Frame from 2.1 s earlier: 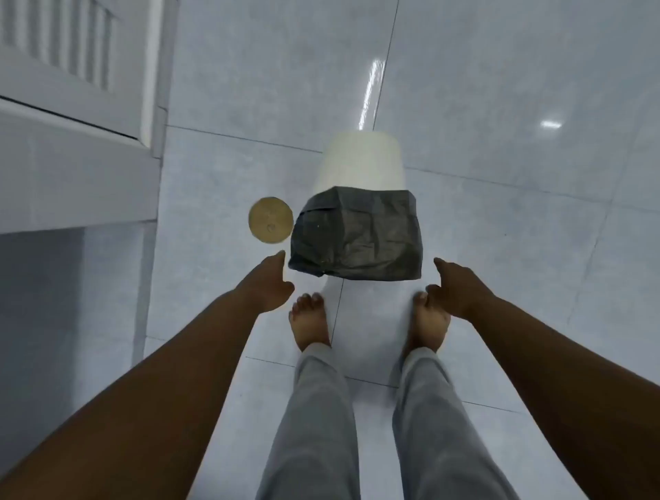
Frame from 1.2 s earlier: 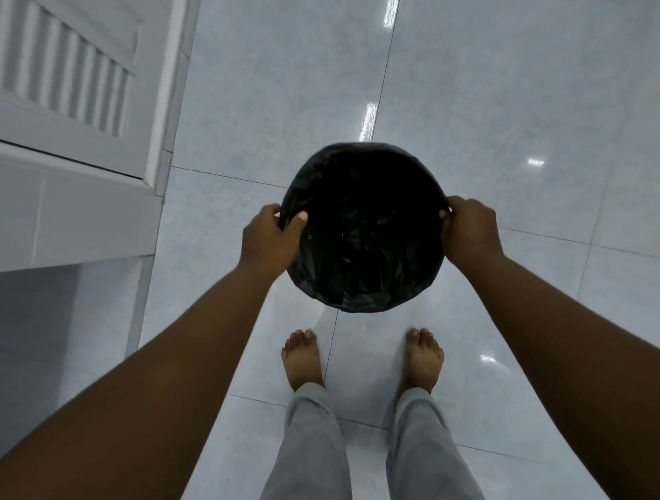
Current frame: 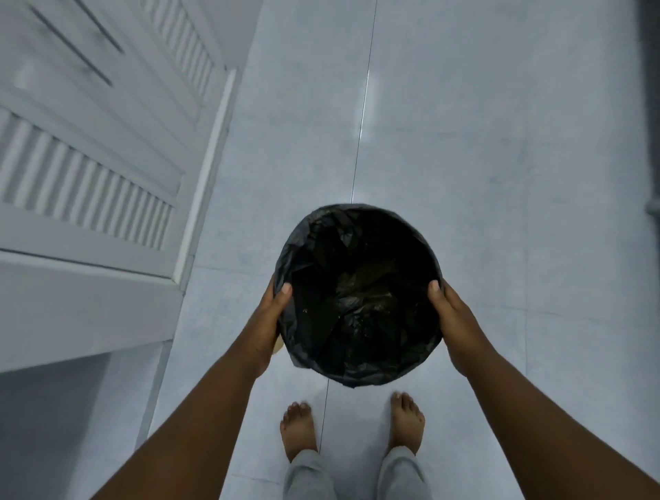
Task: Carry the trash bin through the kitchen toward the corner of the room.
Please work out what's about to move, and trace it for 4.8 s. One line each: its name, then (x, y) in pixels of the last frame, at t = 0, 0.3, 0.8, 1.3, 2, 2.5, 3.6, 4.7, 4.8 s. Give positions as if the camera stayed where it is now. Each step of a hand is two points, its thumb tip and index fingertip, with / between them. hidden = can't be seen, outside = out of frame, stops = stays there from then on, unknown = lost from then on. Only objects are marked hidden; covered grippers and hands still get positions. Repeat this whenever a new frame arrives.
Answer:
white trash bin with black liner: (358, 295) (407, 232) hidden hidden hidden hidden outside outside outside
left hand: (295, 285)/(297, 270) (207, 176)/(267, 181) unknown
right hand: (430, 280)/(418, 269) outside/(560, 185) unknown

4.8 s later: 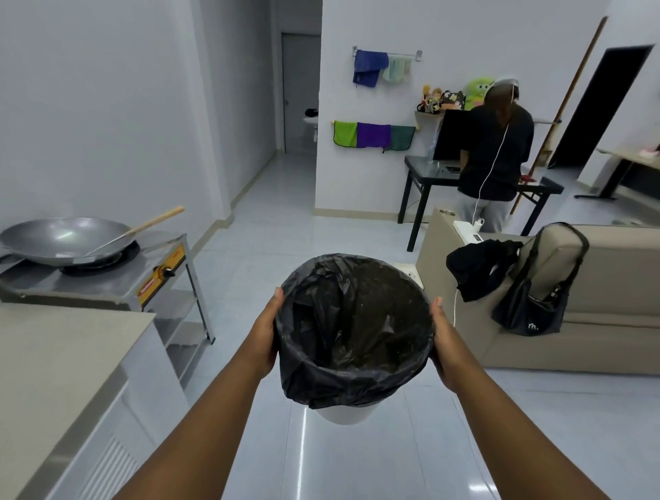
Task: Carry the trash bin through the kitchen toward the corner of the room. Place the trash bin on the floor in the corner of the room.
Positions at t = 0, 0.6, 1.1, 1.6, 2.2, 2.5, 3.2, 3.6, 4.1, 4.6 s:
white trash bin with black liner: (354, 335) (357, 241) (349, 202) (321, 176) (300, 160) (280, 158) (225, 171) (217, 201) (222, 249) (232, 283)
left hand: (286, 288)/(312, 292) (314, 210)/(329, 219) (314, 180)/(324, 188) (293, 160)/(300, 169) (276, 149)/(280, 156) (257, 151)/(259, 156) (203, 170)/(204, 172) (202, 202)/(202, 210) (209, 250)/(211, 258) (265, 312)/(261, 320)
right hand: (435, 297)/(409, 302) (405, 212)/(391, 227) (383, 176)/(370, 192) (348, 159)/(342, 171) (319, 145)/(312, 154) (293, 143)/(286, 152) (233, 159)/(228, 168) (219, 190)/(216, 198) (223, 239)/(221, 247) (226, 250)/(225, 259)

